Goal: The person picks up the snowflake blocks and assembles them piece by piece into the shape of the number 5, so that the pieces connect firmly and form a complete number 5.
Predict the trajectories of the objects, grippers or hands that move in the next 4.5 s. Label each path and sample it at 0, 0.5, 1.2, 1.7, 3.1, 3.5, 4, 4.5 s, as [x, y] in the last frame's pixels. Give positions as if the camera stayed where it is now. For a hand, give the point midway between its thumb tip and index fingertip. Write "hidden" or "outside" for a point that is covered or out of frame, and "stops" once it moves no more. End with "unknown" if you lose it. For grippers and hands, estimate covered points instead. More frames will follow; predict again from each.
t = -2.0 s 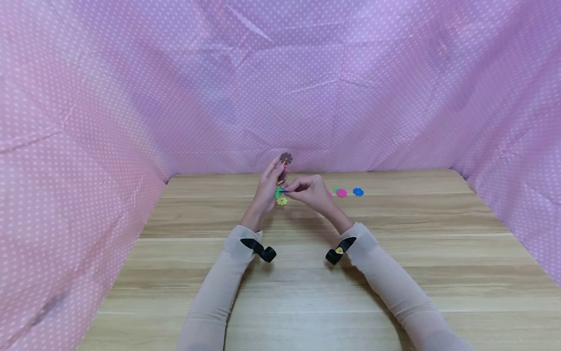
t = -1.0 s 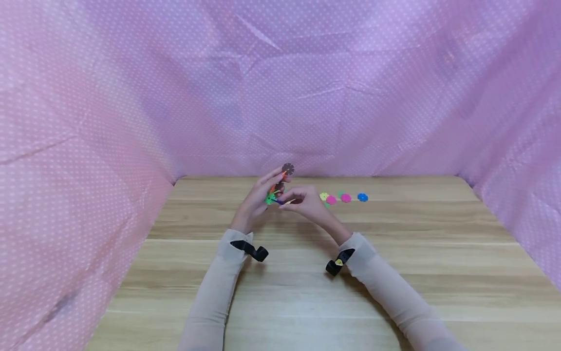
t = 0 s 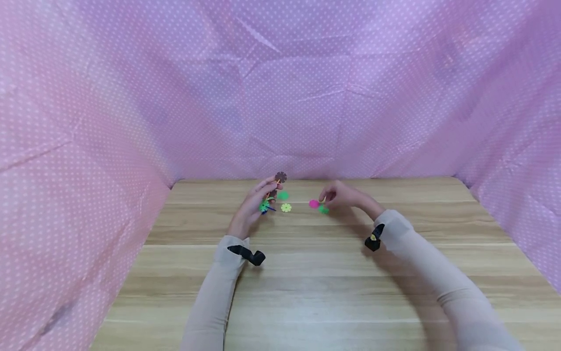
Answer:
multicolored snowflake block assembly: [266, 205] [266, 205] [268, 206] [267, 205] [267, 201] [269, 202] [272, 200] [278, 201]
dark blue snowflake block: [271, 209] [272, 209] [276, 208] [275, 208] [274, 203] [275, 202] [279, 199] hidden
green snowflake block: [323, 210] [323, 209] [311, 198] [292, 200] [283, 202] [284, 201] [288, 198] [296, 198]
left hand: [276, 181] [279, 183] [279, 180] [276, 180] [270, 175] [273, 175] [277, 174] [291, 201]
right hand: [322, 205] [322, 210] [310, 199] [293, 198] [282, 200] [282, 201] [288, 198] [296, 197]

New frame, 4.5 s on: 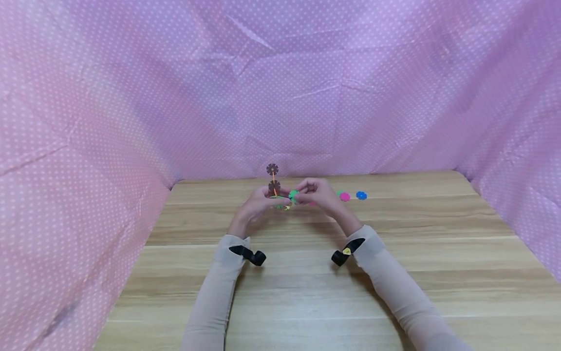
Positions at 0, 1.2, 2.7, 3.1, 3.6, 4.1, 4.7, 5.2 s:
blue snowflake block: [361, 195] [361, 195] [361, 196] [361, 194] [356, 194] [333, 190] [299, 197] [298, 197]
right hand: [293, 195] [299, 192] [361, 195] [362, 197] [357, 194] [333, 190] [301, 197] [298, 198]

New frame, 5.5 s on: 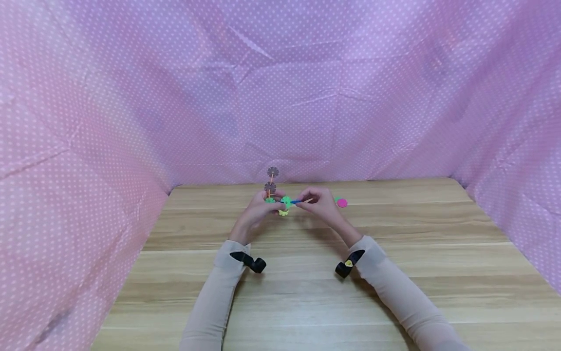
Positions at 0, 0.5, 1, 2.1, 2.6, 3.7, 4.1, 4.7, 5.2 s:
pink snowflake block: [342, 203] [342, 203] [342, 203] [342, 203] [342, 203] [342, 203] [342, 204] [342, 201] [323, 196]
right hand: [296, 203] [297, 204] [297, 201] [297, 200] [309, 201] [340, 204] [342, 206] [340, 204] [321, 194]

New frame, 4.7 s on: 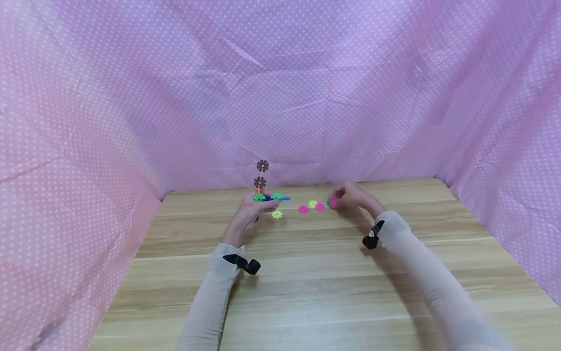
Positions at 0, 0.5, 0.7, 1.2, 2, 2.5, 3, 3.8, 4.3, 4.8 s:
multicolored snowflake block assembly: [259, 198] [258, 199] [259, 198] [259, 199] [260, 200] [258, 197] [259, 197] [259, 197] [259, 197] [258, 186]
pink snowflake block: [333, 202] [315, 197] [307, 194] [298, 194] [296, 197] stops
right hand: [331, 205] [313, 196] [305, 193] [298, 193] [294, 196] stops

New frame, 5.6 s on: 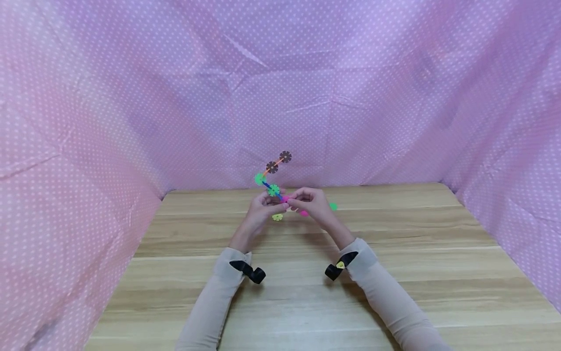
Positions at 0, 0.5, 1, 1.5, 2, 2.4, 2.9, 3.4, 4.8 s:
green snowflake block: [333, 207] [333, 207] [333, 207] [333, 207] [333, 209] [332, 207] [333, 208] [336, 209] [300, 200]
right hand: [287, 201] [289, 201] [309, 202] [331, 207] [333, 209] [331, 208] [333, 209] [335, 210] [299, 201]

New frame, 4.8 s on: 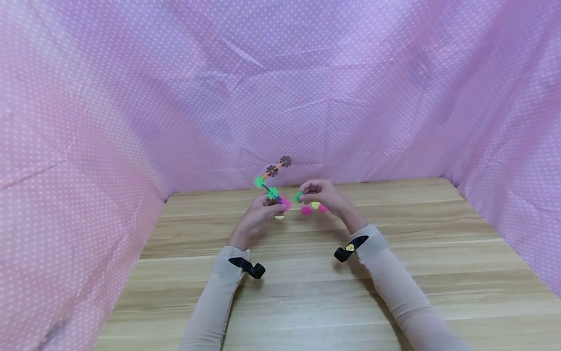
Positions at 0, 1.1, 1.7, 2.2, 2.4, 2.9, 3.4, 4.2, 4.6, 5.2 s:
multicolored snowflake block assembly: [260, 181] [267, 171] [271, 168] [272, 168] [272, 168] [269, 172] [273, 170] stops
dark blue snowflake block: [266, 188] [272, 179] [275, 176] [275, 176] [276, 176] [273, 180] stops
green snowflake block: [273, 193] [276, 186] [278, 184] [280, 184] [279, 184] [277, 188] stops
right hand: [299, 198] [292, 196] [293, 195] [294, 195] [293, 196] [291, 200] [300, 195] [323, 207] [322, 209] [326, 209]

